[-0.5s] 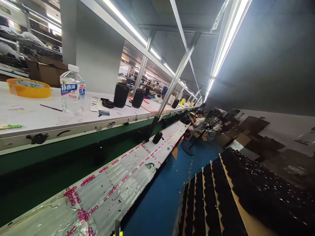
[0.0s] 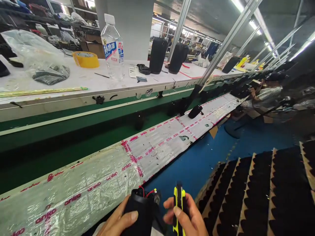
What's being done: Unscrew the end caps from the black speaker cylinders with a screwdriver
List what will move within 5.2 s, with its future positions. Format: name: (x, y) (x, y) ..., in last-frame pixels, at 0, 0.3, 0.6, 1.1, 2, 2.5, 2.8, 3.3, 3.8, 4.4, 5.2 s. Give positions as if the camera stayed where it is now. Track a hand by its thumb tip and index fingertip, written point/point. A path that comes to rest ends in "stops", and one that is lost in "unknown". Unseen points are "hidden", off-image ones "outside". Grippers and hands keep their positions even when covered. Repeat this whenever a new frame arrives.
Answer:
black speaker cylinder with red wires: hidden (139, 219) (136, 224) (132, 228) (130, 233) outside outside outside outside outside outside
yellow and black utility knife: (179, 208) (171, 214) (161, 222) (156, 224) (157, 230) (157, 230) (161, 234) (161, 235) (161, 231) (161, 234) (162, 228)

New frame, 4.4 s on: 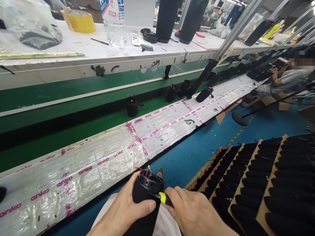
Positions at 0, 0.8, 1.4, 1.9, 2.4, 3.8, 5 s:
black speaker cylinder with red wires: (145, 203) (144, 201) (144, 203) (141, 199) (144, 203) (141, 203) (139, 200)
yellow and black utility knife: (166, 199) (166, 194) (165, 198) (172, 181) (170, 186) (164, 199) (159, 192)
left hand: (156, 199)/(153, 175) (155, 198)/(153, 171) (151, 201)/(151, 179) (148, 189)/(145, 168) (140, 186)/(151, 175) (148, 199)/(144, 170) (145, 190)/(140, 168)
right hand: (168, 204)/(168, 199) (166, 197)/(167, 194) (165, 198)/(169, 201) (169, 184)/(166, 170) (163, 180)/(162, 181) (162, 201)/(164, 201) (160, 195)/(161, 195)

